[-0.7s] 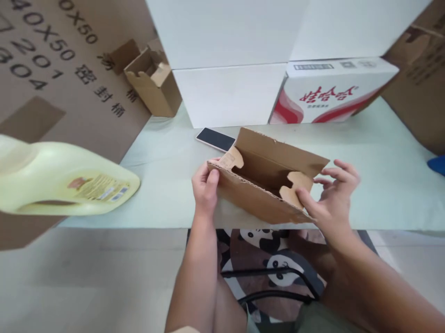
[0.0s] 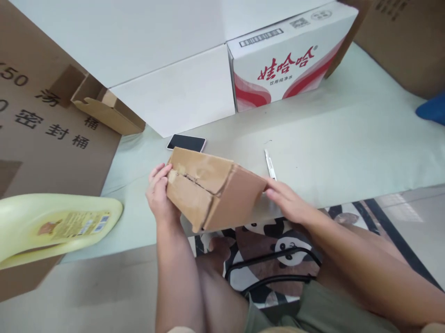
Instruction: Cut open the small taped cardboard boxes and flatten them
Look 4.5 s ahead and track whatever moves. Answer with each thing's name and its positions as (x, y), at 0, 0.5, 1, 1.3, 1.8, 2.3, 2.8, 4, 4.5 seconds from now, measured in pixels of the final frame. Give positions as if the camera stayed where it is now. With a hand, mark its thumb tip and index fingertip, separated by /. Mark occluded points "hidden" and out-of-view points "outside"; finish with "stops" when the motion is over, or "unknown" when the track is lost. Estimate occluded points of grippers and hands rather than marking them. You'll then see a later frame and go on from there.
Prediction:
small brown cardboard box: (212, 190) (226, 159) (222, 158) (223, 158) (230, 159) (234, 157) (237, 157) (234, 158) (228, 157)
white utility knife: (270, 166) (270, 166) (271, 164) (271, 161) (262, 178) (267, 182) (269, 185) (265, 194) (280, 187)
left hand: (166, 174)/(171, 170) (203, 176)/(208, 173) (205, 193)/(202, 164) (206, 192)/(202, 165) (243, 203)/(224, 164) (255, 200)/(238, 169) (256, 200)/(240, 170) (246, 199)/(228, 169) (236, 198)/(215, 167)
right hand: (265, 191)/(248, 183) (263, 199)/(247, 184) (266, 175)/(262, 166) (274, 171)/(272, 166) (277, 189)/(257, 173) (292, 198)/(265, 180) (289, 201)/(263, 182) (288, 211)/(258, 190) (295, 198)/(271, 183)

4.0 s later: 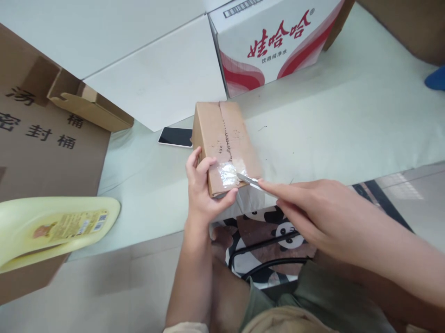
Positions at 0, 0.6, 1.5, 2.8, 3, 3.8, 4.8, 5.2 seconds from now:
small brown cardboard box: (222, 148) (217, 147) (223, 144) (230, 177) (232, 189) (219, 177) (306, 70) (347, 19)
white utility knife: (256, 184) (271, 176) (269, 153) stops
left hand: (238, 190)/(217, 161) (228, 190)/(203, 159) (194, 175)/(174, 164) (179, 168)/(170, 162) unknown
right hand: (281, 200)/(250, 181) (288, 186)/(263, 172) (249, 183)/(244, 155) (287, 149)/(275, 151) (288, 148)/(273, 152) (274, 159)/(270, 139) unknown

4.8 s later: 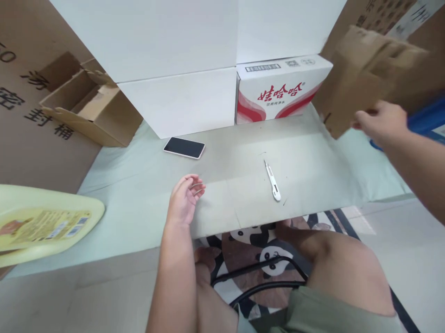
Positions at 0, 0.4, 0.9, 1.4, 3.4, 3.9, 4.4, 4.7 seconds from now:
small brown cardboard box: (299, 116) (325, 91) stops
small brown cardboard box: (94, 113) (94, 113) (104, 125) (228, 211) (217, 176) (222, 174) (192, 158) (189, 160)
white utility knife: (273, 181) (273, 181) (273, 181) (273, 181) (273, 181) (273, 181) (269, 171) (255, 181)
left hand: (192, 179)/(193, 179) (159, 187)/(165, 187) (117, 200)/(122, 203) (100, 205)/(117, 189) (178, 181)/(196, 179) (189, 183)/(208, 182) (170, 179)/(183, 169) (178, 178)/(185, 169)

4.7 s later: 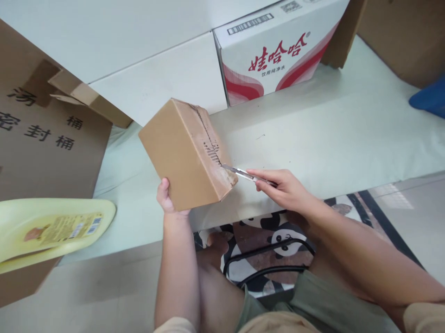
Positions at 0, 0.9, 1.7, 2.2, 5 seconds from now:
small brown cardboard box: (186, 154) (180, 157) (214, 155) (219, 159) (214, 170)
white utility knife: (245, 174) (246, 187) (266, 151) stops
right hand: (257, 183)/(243, 174) (255, 191)/(238, 185) (252, 190)/(244, 169) (256, 182)/(256, 171) (293, 174)/(273, 174)

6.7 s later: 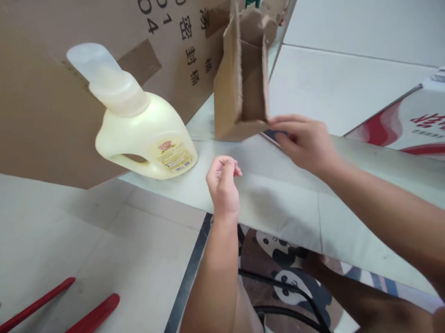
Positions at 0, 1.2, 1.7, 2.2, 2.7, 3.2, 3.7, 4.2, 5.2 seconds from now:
small brown cardboard box: (241, 81) (318, 191) (289, 189) (363, 181) (335, 185) (328, 178) (337, 180) stops
white utility knife: (384, 203) (384, 203) (384, 203) (384, 203) (385, 201) (418, 193) outside outside outside
left hand: (231, 161)/(235, 167) (327, 168)/(309, 145) (285, 155)/(287, 149) unknown
right hand: (277, 135)/(266, 137) (393, 236)/(414, 213) (371, 227)/(335, 208) (412, 233)/(419, 207) (386, 212)/(379, 200) outside/(435, 201) outside outside outside

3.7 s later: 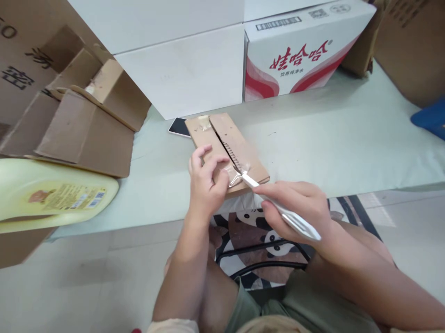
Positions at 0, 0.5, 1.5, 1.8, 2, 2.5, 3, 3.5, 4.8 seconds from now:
small brown cardboard box: (226, 153) (225, 152) (226, 152) (225, 152) (225, 152) (222, 150) (229, 149) (232, 149) (235, 149)
white utility knife: (282, 207) (290, 195) (289, 212) (301, 184) (313, 179) (263, 180) (271, 173) (300, 167) (275, 145)
left hand: (222, 171)/(227, 163) (223, 171)/(228, 162) (222, 172)/(227, 163) (222, 171)/(226, 162) (222, 170)/(227, 162) (224, 172)/(228, 164) (237, 179)/(238, 168) stops
right hand: (268, 199)/(251, 200) (267, 192)/(262, 188) (268, 195)/(261, 199) (285, 172)/(281, 175) (292, 170)/(290, 167) (250, 181)/(244, 174) (247, 180)/(253, 169) (264, 165)/(280, 158) (253, 154)/(264, 139)

